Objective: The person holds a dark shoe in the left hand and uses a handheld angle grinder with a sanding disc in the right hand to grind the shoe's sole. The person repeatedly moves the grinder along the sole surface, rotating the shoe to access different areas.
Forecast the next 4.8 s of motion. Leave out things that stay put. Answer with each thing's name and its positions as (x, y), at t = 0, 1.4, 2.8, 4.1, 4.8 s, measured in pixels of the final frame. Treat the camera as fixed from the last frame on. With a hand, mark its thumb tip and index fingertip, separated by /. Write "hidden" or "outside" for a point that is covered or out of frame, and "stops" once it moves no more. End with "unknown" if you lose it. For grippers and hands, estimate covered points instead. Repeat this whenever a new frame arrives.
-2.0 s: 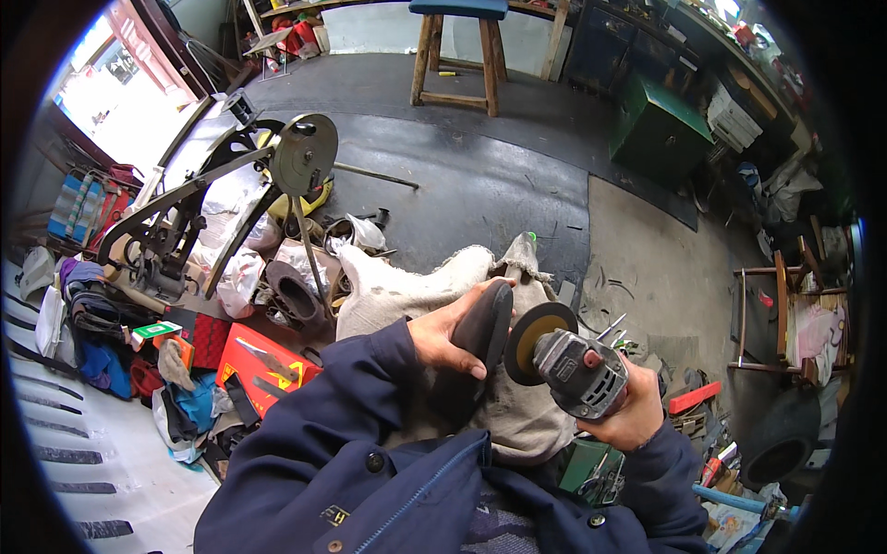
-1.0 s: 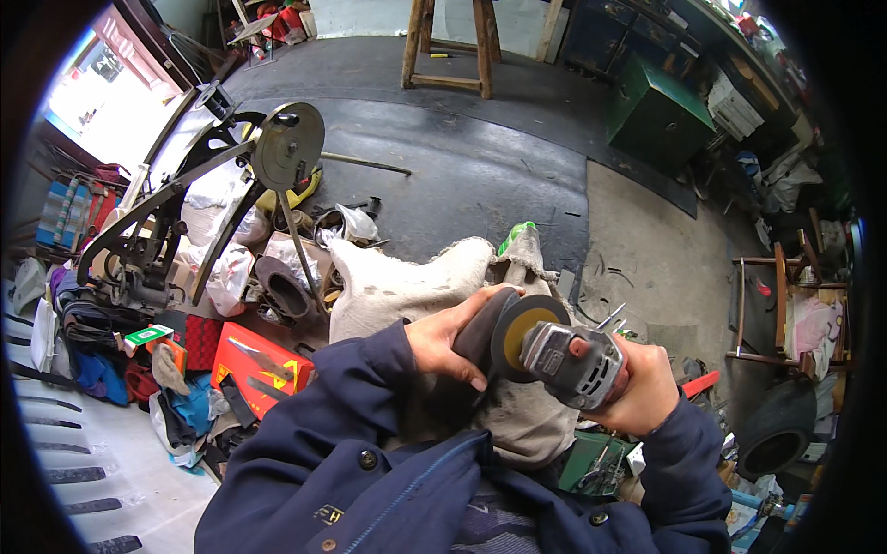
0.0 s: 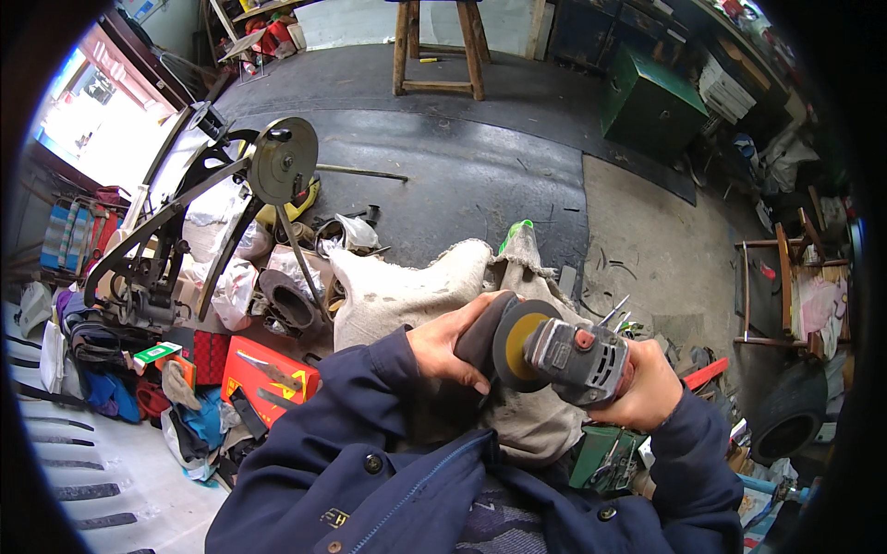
dark shoe: (474, 355) (477, 350) (473, 352) (452, 339) (459, 345)
angle grinder with sanding disc: (571, 357) (576, 355) (570, 349) (544, 359) (561, 322)
left hand: (484, 397)/(516, 296) (482, 376)/(503, 278) (483, 388)/(507, 290) (468, 388)/(480, 279) (471, 389)/(483, 282)
right hand: (582, 411)/(582, 363) (578, 405)/(584, 356) (589, 400)/(591, 352) (565, 401)/(570, 353) (570, 382)/(571, 344)

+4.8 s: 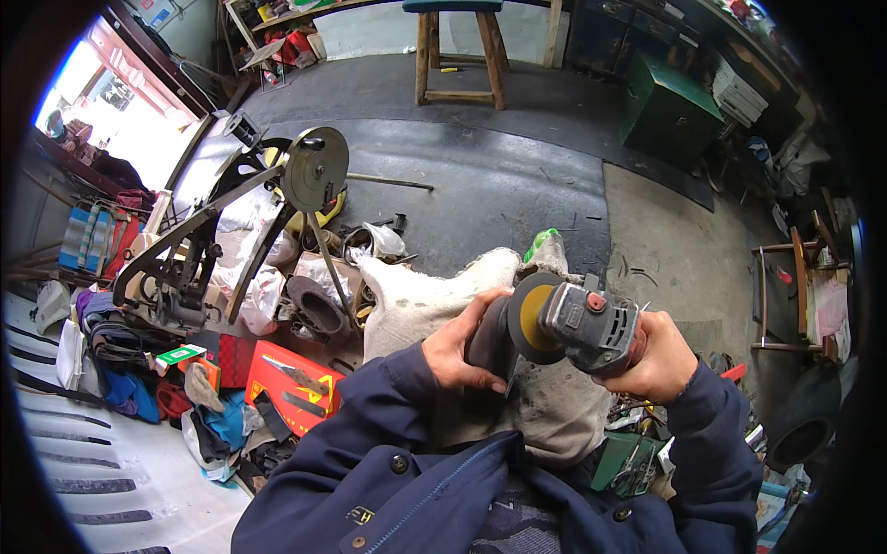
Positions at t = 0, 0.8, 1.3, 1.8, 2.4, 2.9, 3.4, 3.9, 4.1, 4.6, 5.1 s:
dark shoe: (491, 349) (492, 350) (490, 341) (467, 347) (463, 354) (474, 366) (466, 369) (463, 372) (463, 372) (466, 358) (468, 370)
angle grinder with sanding disc: (588, 327) (601, 329) (605, 334) (565, 373) (550, 365) (571, 344) (560, 360) (562, 373) (558, 371) (558, 382) (561, 359)
left hand: (501, 391)/(514, 288) (503, 395)/(519, 291) (515, 378)/(503, 279) (486, 387)/(484, 298) (481, 395)/(491, 308) (488, 406)/(495, 313) (488, 406)/(500, 315) (489, 412)/(501, 323) (488, 410)/(500, 322) (484, 399)/(493, 313) (490, 409)/(497, 316)
right hand: (597, 384)/(597, 347) (605, 389)/(602, 348) (600, 381)/(594, 343) (575, 420)/(580, 368) (574, 415)/(567, 361) (583, 400)/(579, 367) (580, 415)/(574, 379) (580, 427)/(573, 389) (579, 427)/(570, 390) (577, 429)/(573, 380) (579, 417)/(576, 375)

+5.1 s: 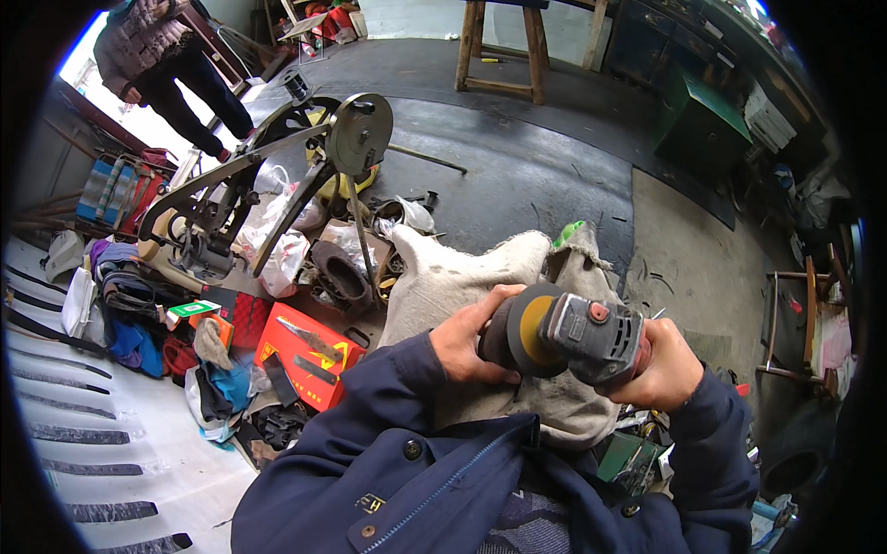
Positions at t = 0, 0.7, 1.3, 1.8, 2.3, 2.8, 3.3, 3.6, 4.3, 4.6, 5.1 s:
dark shoe: (496, 341) (499, 346) (494, 329) (493, 328) (501, 341) (497, 347) (498, 349) (506, 344) (502, 303) (516, 328) (513, 370)
angle grinder with sanding disc: (589, 337) (594, 340) (588, 361) (567, 367) (593, 339) (582, 355) (583, 358) (602, 344) (631, 337) (648, 341) (664, 347)
left hand: (513, 382)/(530, 290) (511, 387)/(532, 299) (514, 367)/(515, 283) (520, 378)/(523, 290) (516, 369)/(528, 295) (514, 374)/(530, 302) (514, 376)/(533, 306) (514, 373)/(525, 298) (518, 338)/(500, 254) (511, 329)/(510, 274) (505, 342)/(503, 342)
right hand: (602, 396)/(601, 354) (603, 401)/(598, 361) (597, 413)/(595, 361) (589, 414)/(587, 362) (602, 395)/(599, 362) (601, 410)/(598, 376) (601, 411)/(598, 379) (608, 400)/(604, 364) (617, 396)/(617, 353) (626, 394)/(631, 350) (638, 398)/(644, 357)

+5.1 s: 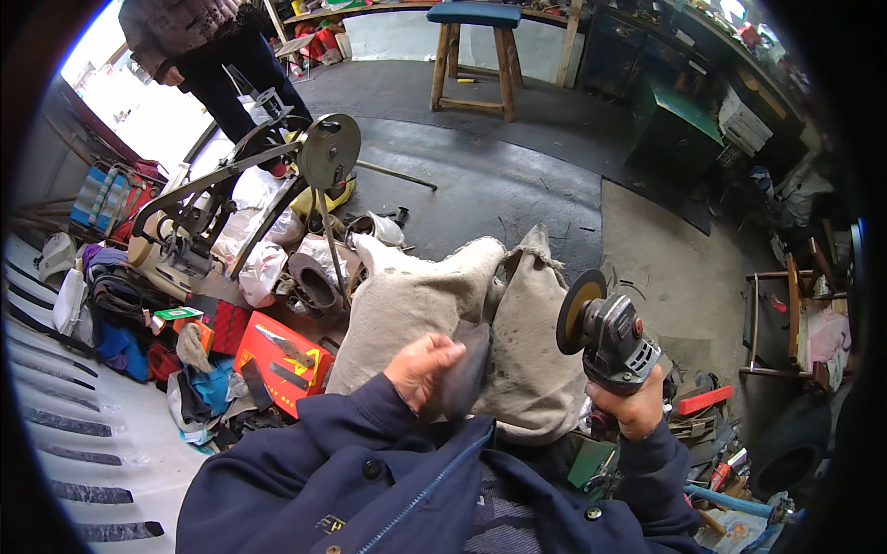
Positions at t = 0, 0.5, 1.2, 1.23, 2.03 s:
dark shoe: (464, 367) (531, 276) (538, 275) (538, 276) (532, 282)
angle grinder with sanding disc: (615, 339) (632, 358) (568, 340) (568, 340) (592, 308)
left hand: (454, 339)/(455, 341) (515, 218)/(534, 241) (535, 238)/(530, 251) (536, 238)/(531, 251) (539, 240)/(539, 254)
right hand: (591, 391)/(595, 351) (605, 399)/(617, 361) (581, 374)/(590, 329) (581, 373)/(590, 329) (585, 360)/(588, 330)

